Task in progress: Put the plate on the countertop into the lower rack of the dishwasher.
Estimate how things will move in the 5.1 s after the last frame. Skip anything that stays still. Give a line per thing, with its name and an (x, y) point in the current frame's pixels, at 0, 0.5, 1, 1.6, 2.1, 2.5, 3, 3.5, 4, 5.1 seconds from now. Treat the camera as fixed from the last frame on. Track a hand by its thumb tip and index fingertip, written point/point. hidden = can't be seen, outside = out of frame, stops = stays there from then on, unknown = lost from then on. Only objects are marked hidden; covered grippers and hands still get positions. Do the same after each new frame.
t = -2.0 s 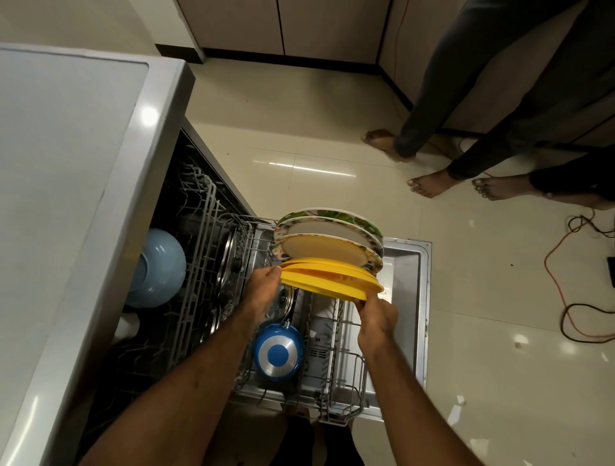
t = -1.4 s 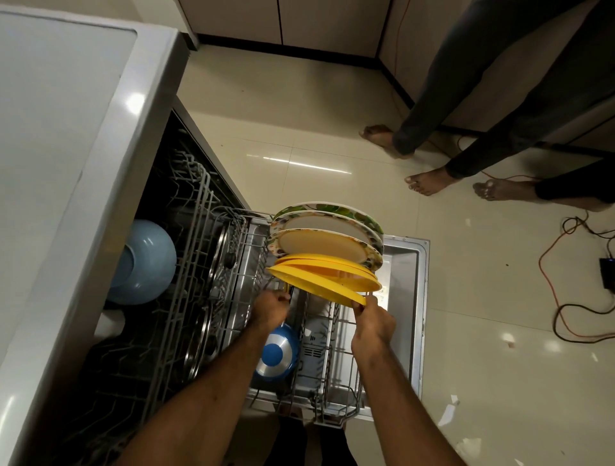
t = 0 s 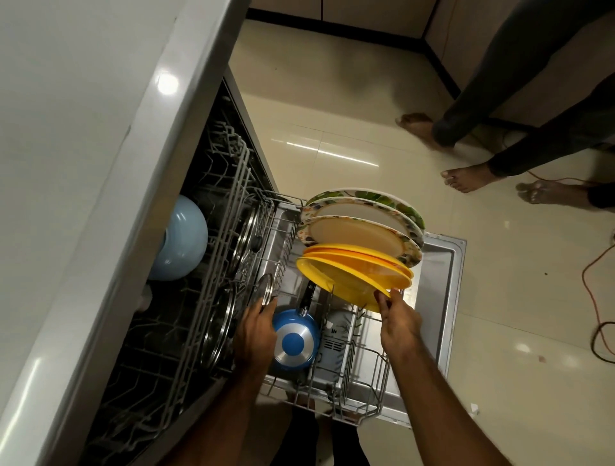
yellow plastic plate: (343, 284) (342, 285) (355, 283) (368, 273) (360, 273) (356, 276) (356, 297) (356, 297) (356, 297) hidden
small steel dish: (262, 293) (256, 303) (258, 307) (262, 313) (262, 313) hidden hidden hidden hidden hidden
left hand: (266, 323)/(272, 299) (270, 322)/(270, 299) (306, 275)/(319, 255) (321, 266)/(339, 248) (315, 267)/(321, 259) (302, 263)/(308, 260) (333, 315)/(327, 273) (195, 399)/(176, 271) unknown
right hand: (391, 290)/(390, 295) (384, 294)/(386, 298) (399, 294)/(397, 291) (417, 278)/(413, 278) (412, 280)/(408, 283) (403, 290)/(406, 283) (378, 304)/(397, 272) (173, 434)/(207, 263) unknown

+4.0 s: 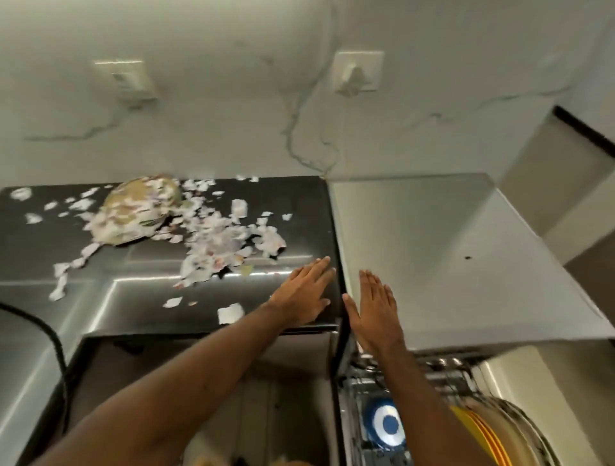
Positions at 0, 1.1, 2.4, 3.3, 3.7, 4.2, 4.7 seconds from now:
tan speckled plate: (141, 201) (141, 201) (146, 196) (122, 198) (140, 194) (140, 205) (150, 210)
left hand: (328, 300)/(331, 265) (115, 280)/(110, 265) (118, 217)/(112, 221) (105, 211)/(109, 208) (98, 190)/(117, 198) (105, 186)/(125, 195) (120, 186)/(135, 197)
right hand: (349, 294)/(364, 270) (155, 277)/(166, 245) (161, 264)/(166, 231) (140, 208)/(138, 196) (108, 214)/(106, 205) (115, 194)/(131, 183) (131, 187)/(148, 178)

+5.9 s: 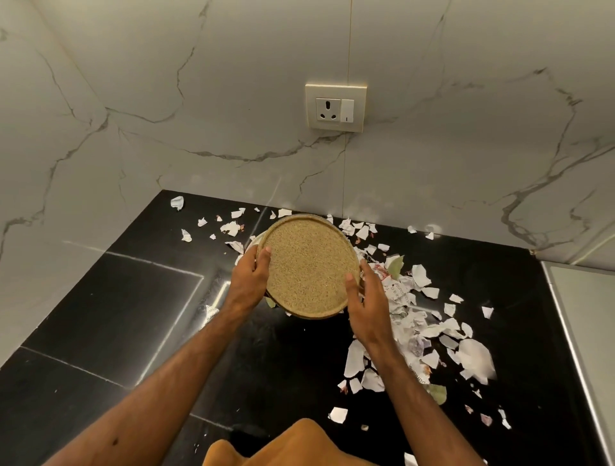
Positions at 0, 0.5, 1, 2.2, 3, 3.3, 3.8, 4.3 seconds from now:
tan speckled plate: (308, 266) (354, 320) outside outside outside outside outside hidden
left hand: (271, 248)/(277, 257) (312, 293)/(315, 291) (425, 454)/(427, 440) outside outside outside outside outside
right hand: (350, 276)/(364, 259) (412, 333)/(426, 313) outside outside outside outside outside outside

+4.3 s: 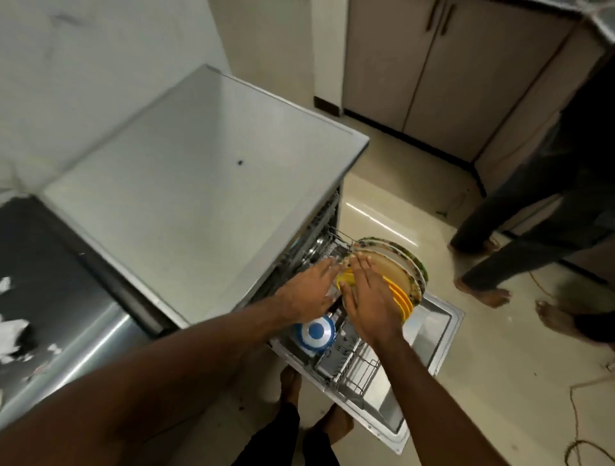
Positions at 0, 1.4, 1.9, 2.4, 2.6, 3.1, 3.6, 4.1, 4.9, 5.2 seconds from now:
left hand: (337, 291)/(341, 257) outside outside outside outside outside outside outside outside outside
right hand: (345, 280)/(357, 255) outside outside outside outside outside outside outside outside outside

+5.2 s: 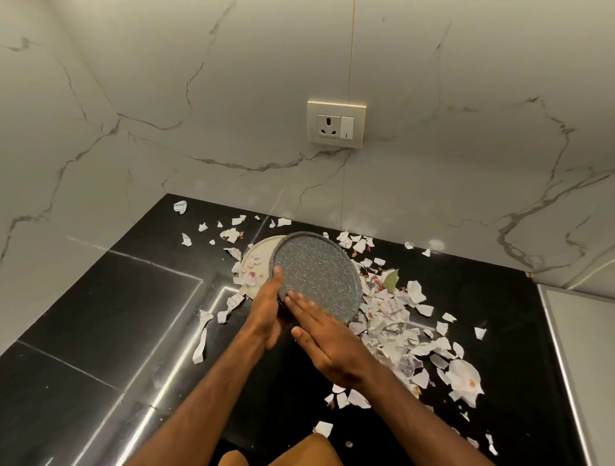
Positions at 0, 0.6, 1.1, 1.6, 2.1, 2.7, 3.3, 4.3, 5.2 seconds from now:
grey speckled plate: (315, 279) (345, 305) (307, 298) (322, 346) outside outside outside outside outside
left hand: (283, 267)/(296, 276) (305, 280)/(321, 284) (267, 280)/(278, 280) (267, 307)/(283, 304) (342, 417)/(359, 420) outside outside outside outside
right hand: (295, 326)/(288, 296) (308, 301)/(307, 273) (344, 311)/(356, 286) (385, 346)/(395, 324) outside outside outside outside outside

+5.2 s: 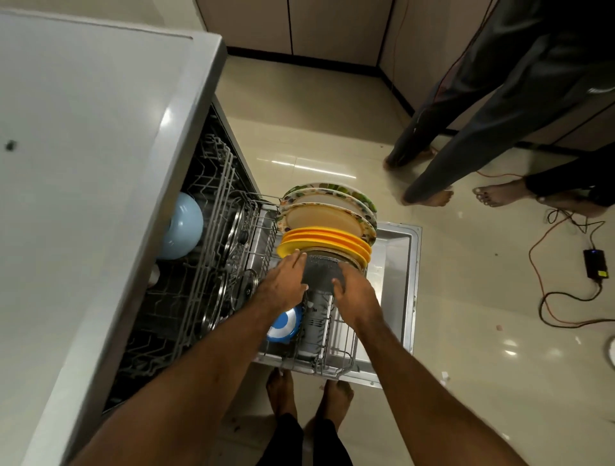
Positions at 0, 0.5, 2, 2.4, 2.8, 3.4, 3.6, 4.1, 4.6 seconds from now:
left hand: (306, 285)/(301, 250) (262, 321)/(259, 262) unknown
right hand: (335, 279)/(339, 262) (251, 322)/(254, 262) unknown

